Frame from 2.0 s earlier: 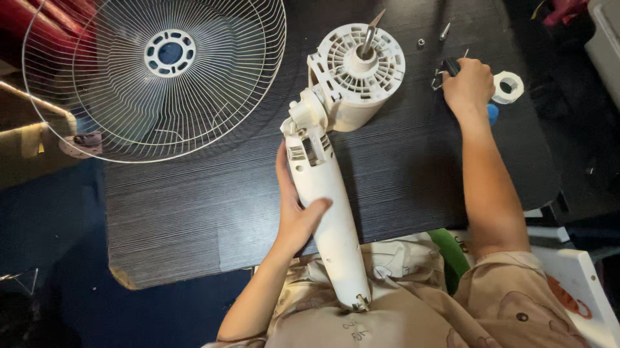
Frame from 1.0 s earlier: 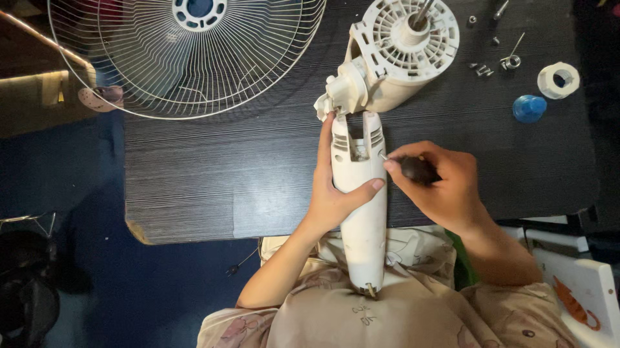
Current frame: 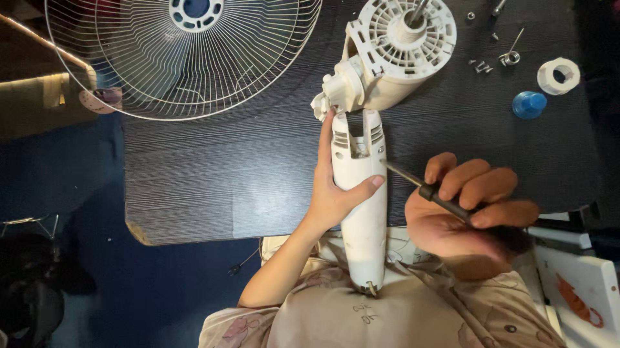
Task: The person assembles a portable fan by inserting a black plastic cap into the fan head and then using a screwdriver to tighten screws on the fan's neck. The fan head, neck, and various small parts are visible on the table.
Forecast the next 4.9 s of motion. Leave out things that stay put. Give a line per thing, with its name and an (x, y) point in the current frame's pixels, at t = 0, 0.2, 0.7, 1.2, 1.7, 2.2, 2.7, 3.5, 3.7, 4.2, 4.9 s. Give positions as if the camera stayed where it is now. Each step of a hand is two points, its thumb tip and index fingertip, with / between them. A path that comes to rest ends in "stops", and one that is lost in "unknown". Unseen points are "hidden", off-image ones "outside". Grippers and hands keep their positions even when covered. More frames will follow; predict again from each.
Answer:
black-handled screwdriver: (451, 206) (446, 207) (439, 206) (434, 209) (416, 217) (404, 228) (460, 209) (422, 204) (430, 203) (414, 197) (415, 203)
right hand: (506, 258)/(480, 216) (485, 261)/(470, 219) (465, 257)/(457, 220) (462, 262)/(453, 222) (417, 269)/(423, 232) (390, 288)/(409, 247) (509, 270)/(490, 218) (422, 246)/(438, 214) (405, 235)/(428, 216) (422, 231)/(453, 225) (411, 246)/(432, 220)

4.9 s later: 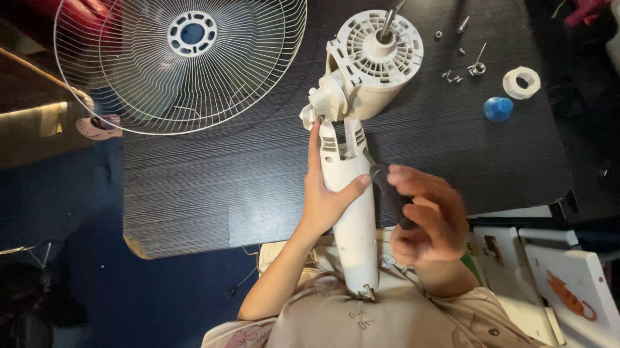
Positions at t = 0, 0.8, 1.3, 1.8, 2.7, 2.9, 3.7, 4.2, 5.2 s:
black-handled screwdriver: (391, 190) (396, 194) (399, 192) (397, 193) (392, 193) (396, 186) (394, 177) (399, 188) (470, 76)
right hand: (392, 231)/(407, 203) (386, 205)/(406, 199) (389, 210)/(431, 204) (386, 205)/(421, 199) (395, 209)/(406, 205) (390, 199)/(423, 204) (386, 187)/(417, 179) (380, 190)/(428, 187) (459, 81)/(465, 75)

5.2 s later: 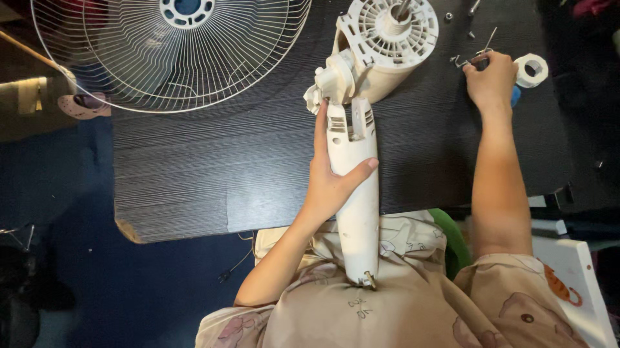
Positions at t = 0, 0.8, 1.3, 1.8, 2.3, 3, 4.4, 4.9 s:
black-handled screwdriver: (480, 62) (385, 153) (407, 162) (395, 170) (386, 171) (380, 170) (374, 165) (364, 172)
right hand: (467, 66)/(474, 61) (354, 148)/(349, 133) (371, 154)/(384, 147) (454, 181)/(423, 189) (438, 193)/(414, 193) (430, 197)/(404, 192) (346, 193)/(369, 181) (360, 197)/(378, 170)

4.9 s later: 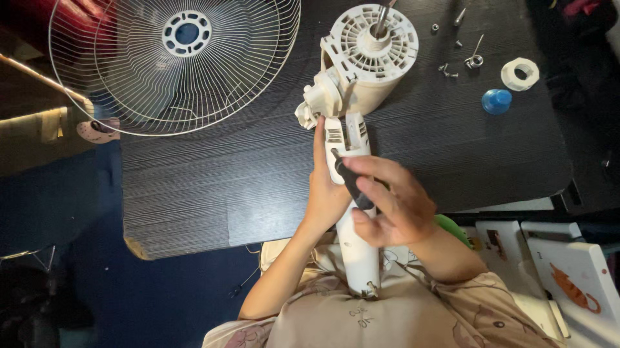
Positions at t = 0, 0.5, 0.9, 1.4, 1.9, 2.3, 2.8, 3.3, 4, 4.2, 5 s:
white plastic fan neck: (353, 206) (353, 206) (352, 205) (349, 205) (351, 205) (351, 203) (352, 203) (350, 204) (352, 197) (349, 186) (331, 157)
black-handled screwdriver: (352, 181) (354, 178) (354, 181) (357, 180) (362, 180) (353, 181) (358, 182) (362, 183) (593, 59) (507, 35) (473, 66)
left hand: (365, 170)/(317, 119) (367, 171)/(317, 119) (365, 172)/(316, 118) (364, 171)/(314, 119) (366, 174)/(317, 119) (362, 171)/(314, 121) (362, 171)/(315, 118) (361, 173)/(313, 118) (369, 179)/(309, 133) (368, 186)/(332, 149) (343, 157)/(335, 147)
right hand: (351, 205)/(362, 178) (360, 192)/(363, 181) (346, 196)/(367, 180) (346, 198)/(368, 183) (349, 193)/(381, 172) (347, 197)/(363, 184) (349, 188)/(364, 174) (358, 190)/(364, 180) (551, 55)/(596, 42) (499, 38)/(497, 32) (465, 70)/(472, 64)

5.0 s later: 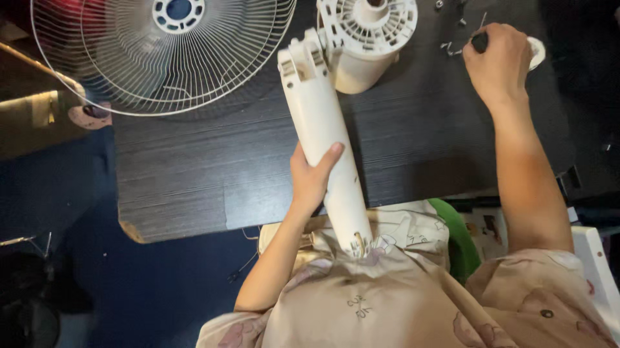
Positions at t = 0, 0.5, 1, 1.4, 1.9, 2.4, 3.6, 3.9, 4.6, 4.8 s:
white plastic fan neck: (326, 145) (320, 157) (322, 165) stops
black-handled screwdriver: (480, 43) (400, 195) (379, 197) (384, 195) (392, 195) (384, 193) (371, 204) (366, 199) (372, 203) (373, 205)
small silver screw: (458, 52) (363, 192) (347, 191) (348, 192) (345, 190) (343, 189) hidden hidden hidden hidden
left hand: (338, 145)/(330, 134) (306, 152)/(317, 142) (312, 155)/(321, 147) stops
right hand: (470, 47)/(478, 41) (368, 198)/(368, 192) (352, 194)/(351, 187) (360, 192)/(359, 185) (451, 196)/(427, 207) (412, 192)/(401, 206) (355, 222)/(361, 218) (365, 219)/(361, 205) (360, 226)/(379, 212) (361, 220)/(390, 213)

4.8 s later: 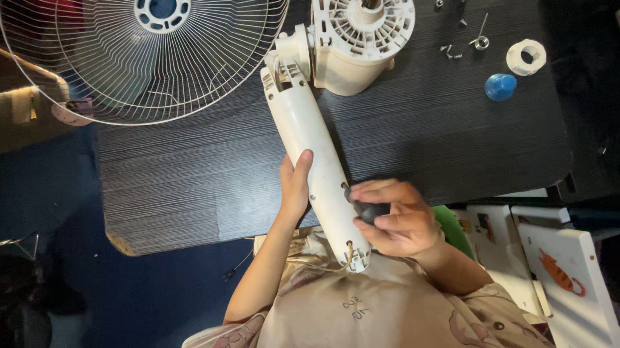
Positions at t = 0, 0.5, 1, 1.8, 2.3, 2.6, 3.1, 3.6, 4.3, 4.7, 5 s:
black-handled screwdriver: (365, 207) (366, 206) (365, 206) (358, 202) (357, 211) (361, 207) (370, 208) (369, 208) (524, 64) (509, 69) (514, 26)
right hand: (354, 221)/(382, 216) (350, 222)/(364, 217) (346, 226)/(370, 214) (357, 212)/(351, 205) (360, 220)/(359, 203) (354, 214)/(375, 198) (363, 216)/(372, 204) (362, 215)/(379, 201) (504, 60)/(513, 45) (490, 74)/(495, 68) (499, 36)/(502, 27)

